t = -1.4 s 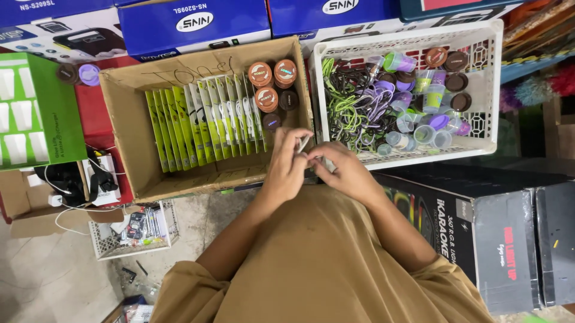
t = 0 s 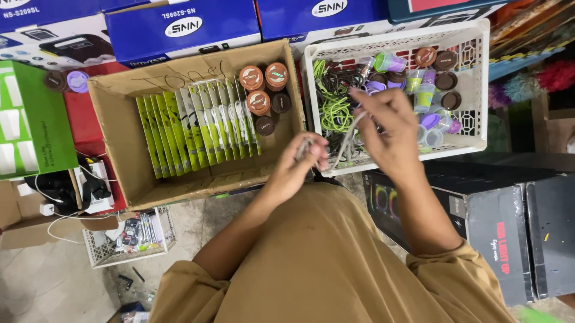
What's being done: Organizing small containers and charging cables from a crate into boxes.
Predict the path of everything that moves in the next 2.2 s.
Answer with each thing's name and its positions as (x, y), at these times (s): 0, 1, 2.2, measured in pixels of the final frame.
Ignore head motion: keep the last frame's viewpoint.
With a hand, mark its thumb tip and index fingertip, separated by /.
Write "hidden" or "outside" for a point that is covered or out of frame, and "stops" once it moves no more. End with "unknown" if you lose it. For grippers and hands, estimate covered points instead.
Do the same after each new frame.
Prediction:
white charging cable: (329, 157) (335, 163) (274, 138)
left hand: (316, 147)/(324, 144) (335, 173)/(342, 153) (301, 127)/(282, 128)
right hand: (363, 113)/(359, 92) (338, 123)/(335, 124) (300, 164)/(288, 148)

